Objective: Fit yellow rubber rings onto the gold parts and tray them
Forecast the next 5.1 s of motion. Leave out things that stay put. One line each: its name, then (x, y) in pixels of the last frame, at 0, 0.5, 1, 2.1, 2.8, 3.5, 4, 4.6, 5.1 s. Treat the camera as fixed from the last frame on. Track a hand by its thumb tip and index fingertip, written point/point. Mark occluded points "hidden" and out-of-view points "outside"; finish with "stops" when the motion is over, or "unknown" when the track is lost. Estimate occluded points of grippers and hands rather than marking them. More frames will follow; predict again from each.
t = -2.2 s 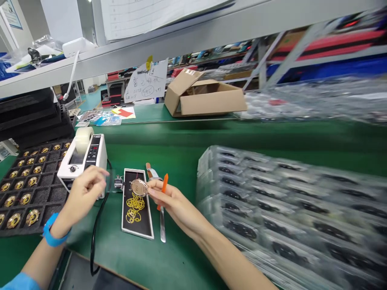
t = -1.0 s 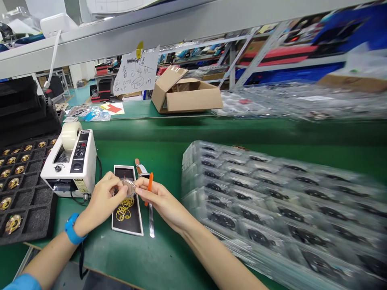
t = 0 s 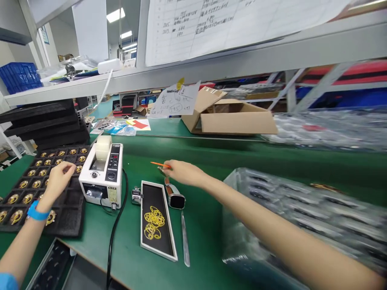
orange plastic stick: (161, 165) (208, 158) (213, 209) (230, 229) (175, 214) (186, 214) (231, 234) (184, 228) (176, 230)
gold watch case: (163, 170) (198, 166) stops
gold watch case: hidden (73, 158) (153, 194) (154, 206) (160, 208) (154, 201) (158, 206) (154, 200) (152, 202)
left hand: (76, 168)/(79, 170) (76, 158)/(76, 161) (162, 194)/(156, 184) (164, 207)/(158, 202) (164, 217)/(168, 200) (160, 198)/(156, 193) (162, 202)/(161, 196) (157, 196)/(158, 190) (155, 199)/(157, 193)
right hand: (160, 170)/(164, 176) (188, 149)/(176, 161) (189, 196)/(180, 199) (212, 212)/(186, 209) (170, 210)/(165, 210) (173, 210)/(173, 213) (212, 213)/(187, 213) (173, 217)/(160, 206) (170, 220)/(154, 210)

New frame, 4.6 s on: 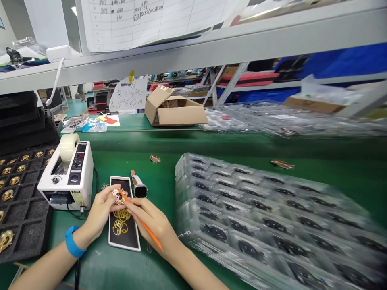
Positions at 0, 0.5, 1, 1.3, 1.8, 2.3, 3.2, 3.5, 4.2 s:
orange plastic stick: (141, 220) (136, 223) (147, 224) (150, 222) (148, 221) (154, 217) (315, 265) (281, 208) (152, 194)
black watch dial: hidden hidden hidden hidden hidden hidden (284, 250) (257, 205) (129, 198)
left hand: (120, 193)/(122, 186) (119, 195)/(122, 188) (126, 197)/(122, 196) (125, 195)/(123, 195) (119, 192)/(120, 195) (120, 192)/(123, 193) (120, 198)/(123, 189) stops
right hand: (133, 211)/(121, 203) (131, 214)/(118, 207) (140, 211)/(128, 197) (141, 210)/(130, 198) (139, 209)/(127, 200) (142, 206)/(130, 199) (302, 271)/(282, 245) (267, 211)/(266, 196) (130, 194)/(132, 200)

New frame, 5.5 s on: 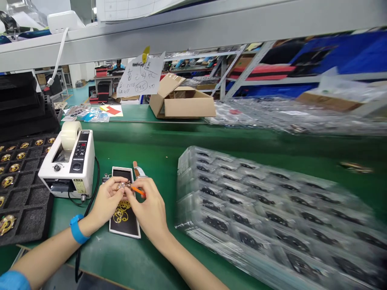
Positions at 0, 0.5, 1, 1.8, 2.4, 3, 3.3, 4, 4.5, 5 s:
orange plastic stick: (137, 190) (139, 190) (136, 190) (147, 198) (147, 199) (146, 199) (146, 199) (147, 201) stops
left hand: (130, 187)/(128, 182) (130, 188)/(123, 187) (123, 190)/(126, 191) (133, 191)/(130, 182) (130, 193)/(131, 184) (130, 192)/(131, 184) (131, 191)/(130, 184) (131, 189)/(126, 189) (132, 194)/(131, 184) (128, 194)/(132, 186)

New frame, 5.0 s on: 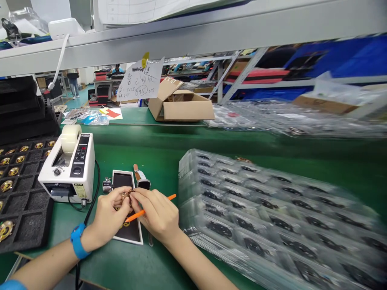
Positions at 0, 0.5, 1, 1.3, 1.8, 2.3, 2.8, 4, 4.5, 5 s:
orange plastic stick: (151, 209) (150, 207) (146, 215) (154, 209) (144, 215) (150, 205) (157, 197) (156, 200) (153, 200) (150, 198)
gold watch case: (126, 198) (128, 196) (128, 198) (127, 201) (125, 199) (123, 194) (122, 189) (129, 187) stops
left hand: (130, 199)/(134, 191) (133, 198)/(131, 193) (132, 195)/(125, 196) (132, 197)/(126, 197) (131, 200)/(123, 200) (135, 197)/(128, 200) (129, 188)/(126, 192) (106, 214)/(109, 209) (57, 195)/(57, 204) (84, 184)/(84, 195)
right hand: (134, 197)/(131, 196) (134, 196)/(132, 197) (137, 199)/(135, 197) (136, 196)/(131, 197) (133, 198)/(132, 207) (132, 195)/(139, 208) (137, 187)/(143, 203) (136, 189)/(134, 194) stops

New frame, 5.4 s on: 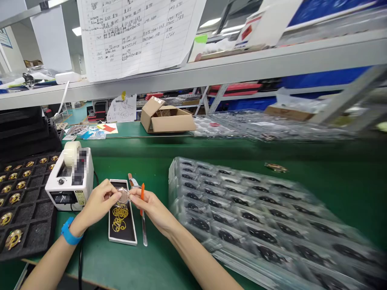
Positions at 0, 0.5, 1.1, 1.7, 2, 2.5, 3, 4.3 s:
orange plastic stick: (142, 199) (142, 199) (142, 199) (141, 201) (139, 207) (137, 206) (137, 168) (151, 204)
gold watch case: (123, 196) (123, 198) (124, 197) (124, 197) (122, 207) (120, 208) (130, 174) (147, 164)
left hand: (120, 192)/(117, 201) (121, 193)/(118, 202) (121, 193)/(117, 201) (123, 197)/(127, 194) (135, 223)/(134, 201) (135, 217)/(136, 200) (47, 187)/(51, 181) (120, 192)/(120, 183)
right hand: (129, 195)/(128, 200) (129, 195)/(129, 201) (129, 195)/(131, 201) (129, 196)/(130, 203) (128, 202)/(127, 208) (126, 204)/(119, 204) (130, 171)/(132, 176) (137, 198)/(134, 204)

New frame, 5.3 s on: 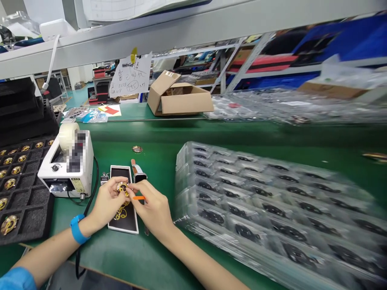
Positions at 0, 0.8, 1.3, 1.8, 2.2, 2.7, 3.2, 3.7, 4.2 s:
orange plastic stick: (138, 197) (147, 183) (137, 199) (286, 257) (280, 266) (260, 176) (228, 152) (231, 155) (149, 184)
gold watch case: (123, 189) (119, 179) (117, 179) (115, 176) (116, 178) (115, 177) (117, 178) (118, 182) (122, 183)
stack of clear plastic trays of black dials: (266, 208) (266, 208) (266, 208) (266, 208) (284, 217) (251, 210) stops
black watch dial: hidden hidden hidden hidden hidden hidden (222, 156) (212, 151) (125, 184)
left hand: (130, 193)/(129, 181) (118, 184)/(123, 172) (117, 183)/(123, 173) (115, 178)/(118, 170) (118, 180)/(119, 172) (118, 178)/(117, 171) (115, 176)/(119, 170) (125, 186)/(123, 176) (124, 188)/(126, 173)
right hand: (128, 189)/(124, 191) (129, 187)/(136, 195) (146, 201)/(131, 192) (269, 255)/(258, 236) (241, 242)/(243, 250) (256, 176)/(235, 176) (215, 148)/(222, 158) (214, 154)/(206, 159) (129, 183)/(130, 189)

